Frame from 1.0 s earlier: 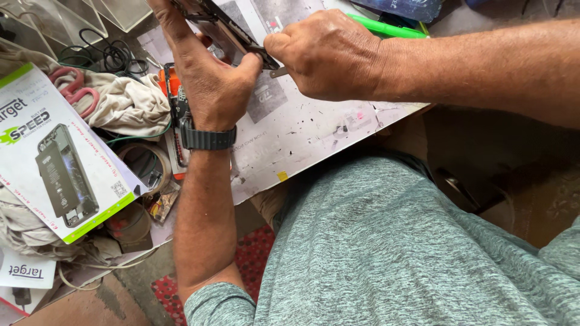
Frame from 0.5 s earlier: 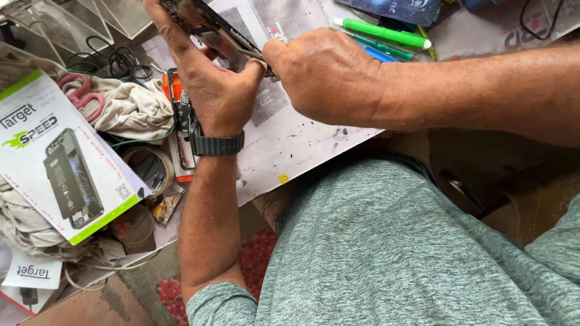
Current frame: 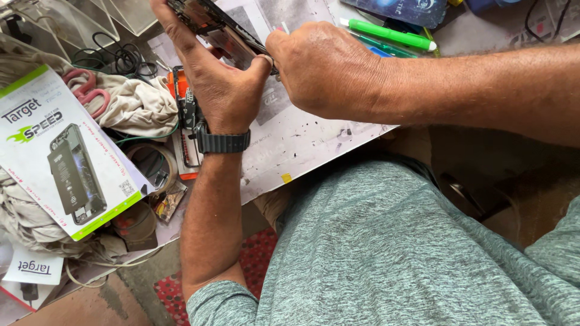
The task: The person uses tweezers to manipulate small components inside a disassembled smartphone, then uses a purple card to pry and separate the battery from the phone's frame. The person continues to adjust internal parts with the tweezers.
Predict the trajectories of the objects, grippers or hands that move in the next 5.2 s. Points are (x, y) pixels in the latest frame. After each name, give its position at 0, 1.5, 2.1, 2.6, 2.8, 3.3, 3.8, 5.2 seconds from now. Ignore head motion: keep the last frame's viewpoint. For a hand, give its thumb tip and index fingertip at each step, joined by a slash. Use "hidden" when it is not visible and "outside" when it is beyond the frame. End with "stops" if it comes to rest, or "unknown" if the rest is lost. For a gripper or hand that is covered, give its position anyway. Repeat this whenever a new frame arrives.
disassembled black smartphone: (220, 32) (224, 34) (221, 39) (228, 41) (224, 42) (211, 35) (214, 36) (219, 36)
dark metal tweezers: (260, 47) (254, 47) (307, 56) hidden hidden hidden hidden hidden
left hand: (254, 65)/(156, 13) (251, 66)/(156, 9) (244, 62)/(144, 13) (248, 60)/outside (243, 67)/outside (237, 65)/outside (238, 69)/outside (241, 70)/outside
right hand: (286, 64)/(288, 60) (284, 54)/(288, 50) (318, 70)/(328, 65) (275, 86)/(264, 30) (263, 83)/(233, 35) (260, 70)/(230, 35) (257, 73)/(231, 36) (256, 72)/(233, 36)

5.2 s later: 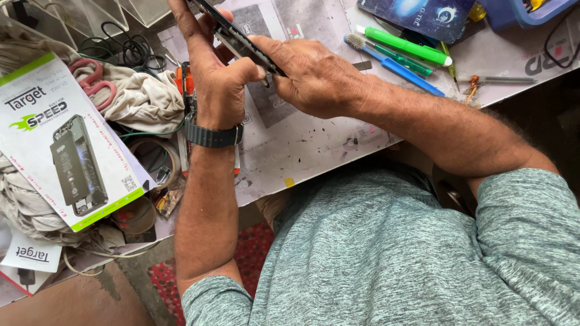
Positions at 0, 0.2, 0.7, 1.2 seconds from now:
disassembled black smartphone: (234, 37) (234, 37) (241, 46) (242, 48)
left hand: (253, 72)/outside (254, 73)/outside (252, 71)/(212, 9) (252, 71)/(226, 27)

